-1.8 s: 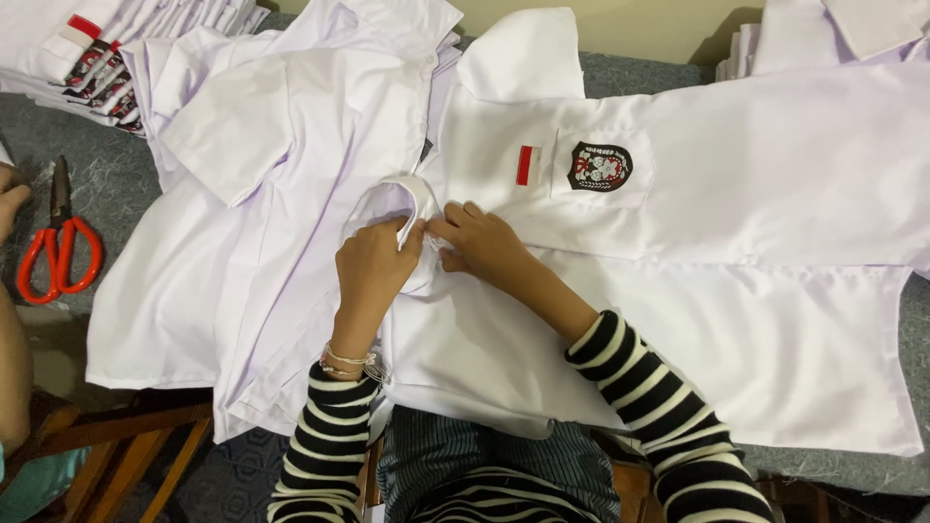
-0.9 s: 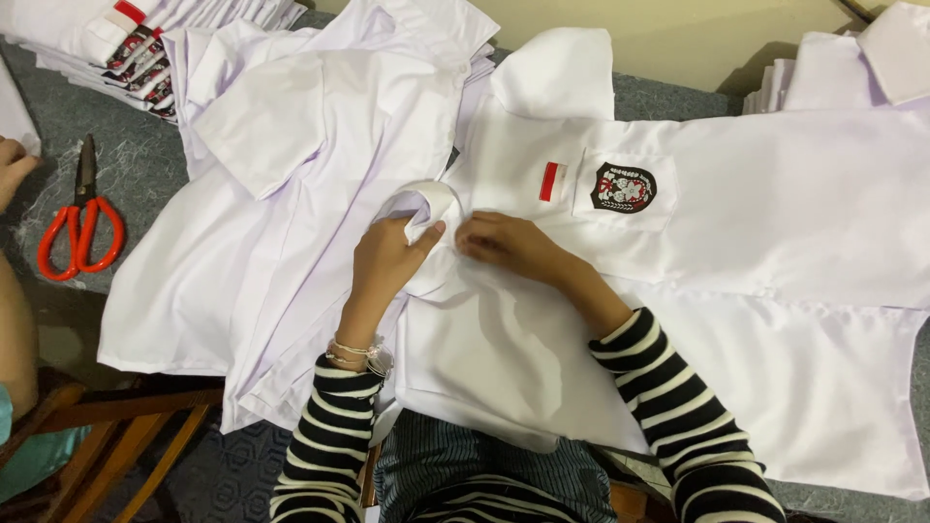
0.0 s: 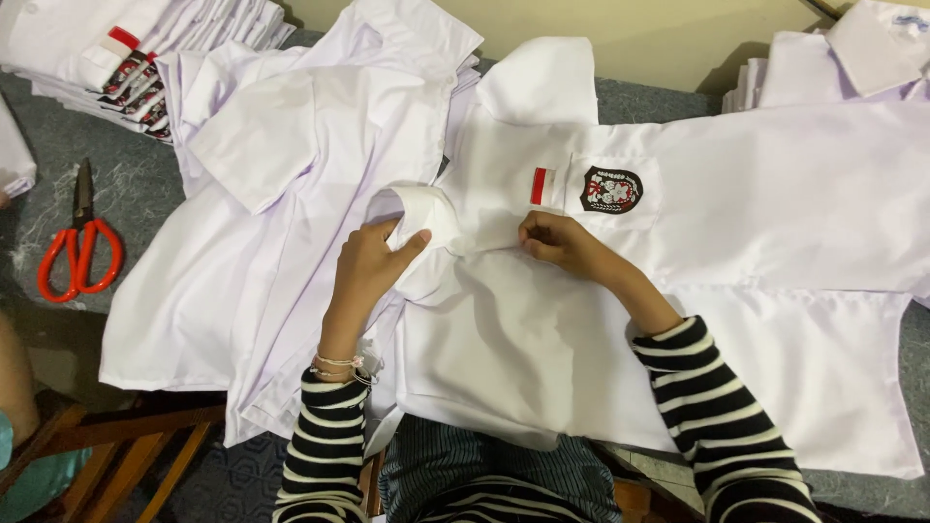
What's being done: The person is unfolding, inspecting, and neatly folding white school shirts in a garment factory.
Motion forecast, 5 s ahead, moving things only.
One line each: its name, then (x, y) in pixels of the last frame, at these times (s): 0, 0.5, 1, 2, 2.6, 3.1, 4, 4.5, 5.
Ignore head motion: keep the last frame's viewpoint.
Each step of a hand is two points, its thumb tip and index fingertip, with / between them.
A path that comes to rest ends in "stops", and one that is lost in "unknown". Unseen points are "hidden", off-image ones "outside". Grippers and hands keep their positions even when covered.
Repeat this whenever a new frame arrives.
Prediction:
white school shirt with crest and flag patch: (628, 269) (630, 269) (644, 276) (649, 279) (649, 275) (645, 279) (653, 278) (643, 277) (644, 272)
left hand: (423, 234)/(410, 248) (424, 230)/(398, 220) (430, 231)/(394, 219) (424, 229)/(409, 227) (426, 229)/(406, 239) (428, 242)/(410, 238) (534, 247)/(549, 242) (596, 277)/(602, 217) (598, 273)/(602, 215)
right hand: (525, 247)/(523, 244) (563, 247)/(555, 235) (733, 281)/(738, 261) (922, 292)/(919, 303) (916, 292)/(915, 319) (913, 305)/outside (789, 258)/(800, 248) (625, 264)/(620, 224) (631, 268)/(624, 256)

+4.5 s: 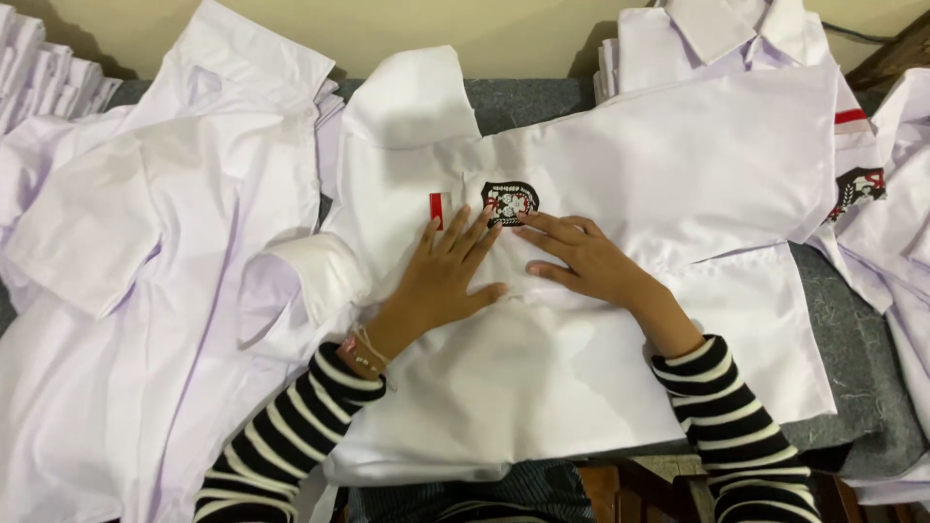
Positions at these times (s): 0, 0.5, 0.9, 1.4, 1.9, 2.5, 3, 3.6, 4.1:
black and pink thread snips: hidden hidden hidden hidden hidden (777, 375) (764, 371) (814, 367) (781, 365)
left hand: (505, 288)/(498, 226) (505, 285)/(497, 224) (508, 285)/(497, 224) (509, 286)/(500, 225) (617, 356)/(647, 338) (710, 347)/(689, 323) (673, 342)/(672, 336) (684, 346)/(685, 339) (703, 361)/(710, 353)
right hand: (529, 270)/(516, 230) (536, 273)/(527, 262) (521, 256)/(521, 244) (537, 227)/(539, 224) (778, 329)/(821, 327) (654, 362)/(661, 356) (734, 375)/(785, 354) (784, 373)/(794, 367) (727, 371)/(759, 376)

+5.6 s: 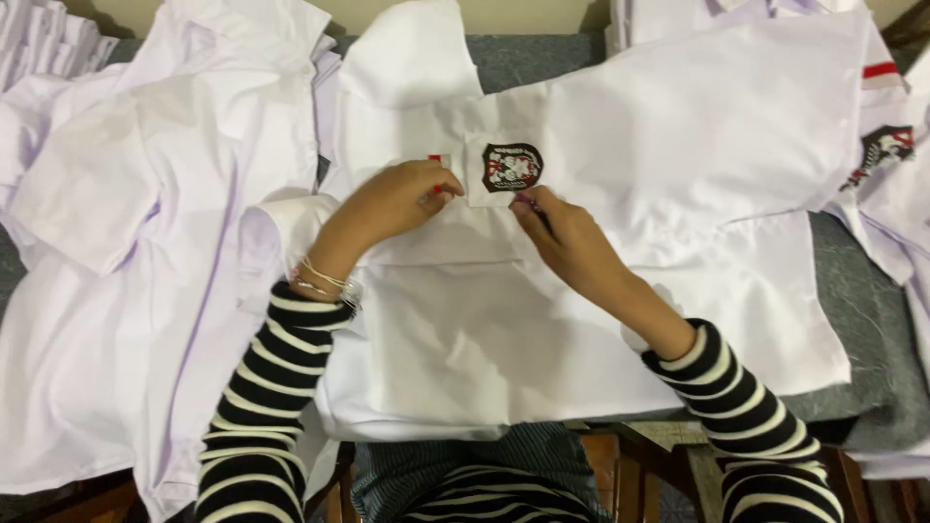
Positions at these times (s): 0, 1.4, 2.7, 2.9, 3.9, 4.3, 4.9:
black and pink thread snips: (535, 208) (608, 129) (573, 169) (570, 188) (562, 197) (547, 200) (546, 202)
left hand: (450, 200)/(454, 196) (485, 222)/(489, 206) (515, 195)/(510, 193) (519, 191)/(509, 190) (525, 189)/(515, 190) stops
right hand: (518, 210)/(522, 202) (610, 123)/(597, 117) (568, 180)/(564, 169) (565, 197)/(562, 185) (550, 209)/(551, 194) (537, 208)/(538, 206) (537, 207)/(539, 208)

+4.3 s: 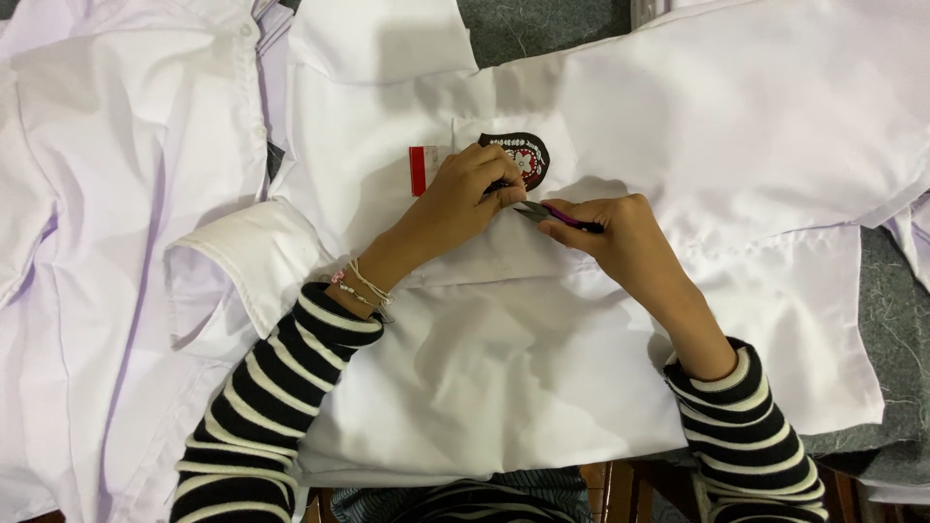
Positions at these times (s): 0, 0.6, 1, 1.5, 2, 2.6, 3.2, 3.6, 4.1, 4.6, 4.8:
white school shirt with crest and flag patch: (552, 261) (553, 263) (554, 264) (554, 265) (552, 269) (552, 269) (552, 269) (552, 269) (563, 271) (562, 276) (566, 281)
black and pink thread snips: (557, 216) (556, 217) (555, 218) (553, 217) (555, 216) (593, 171) (707, 130) (740, 125) (743, 146) (815, 216) (892, 295)
left hand: (526, 191)/(518, 194) (529, 192)/(518, 194) (527, 191)/(519, 193) (526, 190)/(516, 193) (442, 141)/(443, 136) (243, 90)/(249, 97) (435, 155)/(460, 143) (586, 426)/(597, 372) (651, 401)/(684, 341) (483, 346)/(506, 326) (354, 330)/(378, 307)
right hand: (544, 223)/(544, 219) (544, 221)/(545, 220) (541, 220)/(548, 233) (541, 219)/(547, 234) (545, 215)/(545, 224) (592, 170)/(586, 152) (695, 124)/(662, 127) (692, 122)/(666, 131) (648, 145)/(660, 130) (678, 202)/(708, 209) (774, 271)/(791, 250)

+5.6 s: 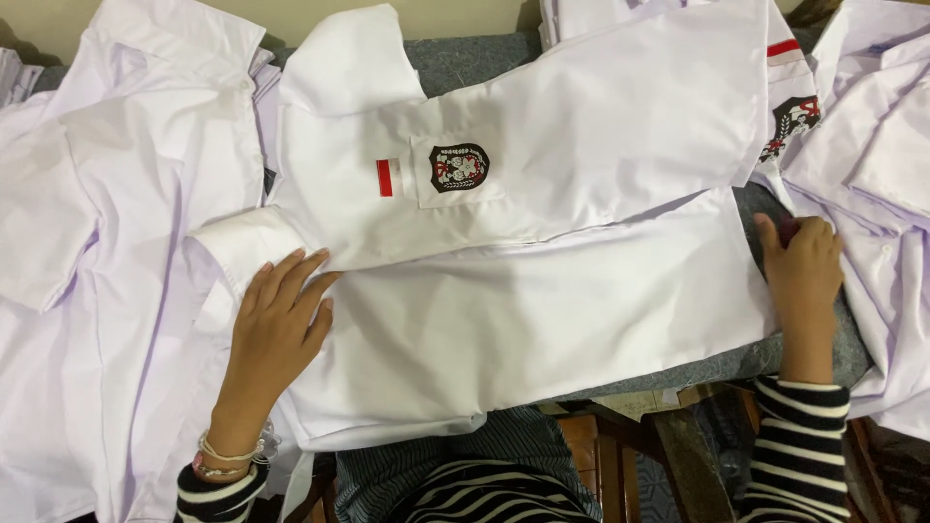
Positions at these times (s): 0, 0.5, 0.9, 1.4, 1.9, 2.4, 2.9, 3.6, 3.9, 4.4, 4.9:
black and pink thread snips: (786, 230) (777, 232) (769, 234) (757, 237) stops
right hand: (763, 220)/(798, 229) (761, 157)/(774, 163) (747, 183)/(746, 182) (719, 184)/(741, 187) (729, 176)/(759, 167) (761, 130)/(784, 89) (565, 202)/(556, 190) (405, 297)/(397, 288) (397, 263)/(383, 240) (403, 293)/(396, 283) (388, 295)/(395, 287)

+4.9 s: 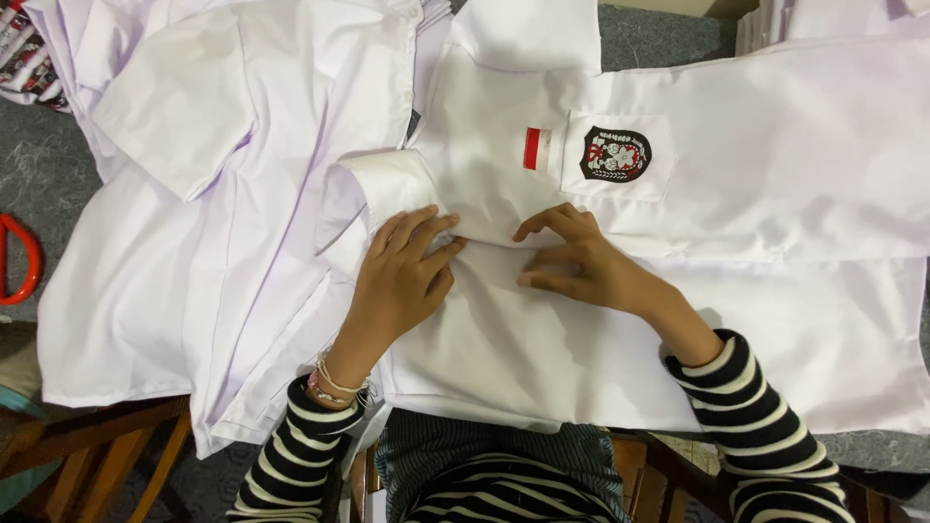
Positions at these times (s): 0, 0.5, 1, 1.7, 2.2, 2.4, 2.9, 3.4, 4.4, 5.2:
white school shirt with crest and flag patch: (634, 247) (632, 246) (633, 250) (637, 247) (643, 246) (642, 245) (644, 242) (639, 238) (642, 232) (646, 229)
left hand: (442, 263)/(460, 245) (443, 264)/(461, 243) (442, 265)/(461, 245) (446, 265)/(470, 243) (510, 235)/(501, 224) (521, 232)/(506, 225) (522, 223)/(510, 226) (527, 214)/(511, 217) (519, 207)/(513, 214) (528, 224)/(523, 212)
right hand: (520, 280)/(524, 273) (507, 247)/(508, 243) (526, 276)/(527, 270) (536, 251)/(521, 233) (526, 237)/(530, 235) (532, 241)/(534, 238) (535, 243)/(540, 240) (520, 240)/(523, 233) (523, 229)/(525, 230) (532, 218)/(540, 222)

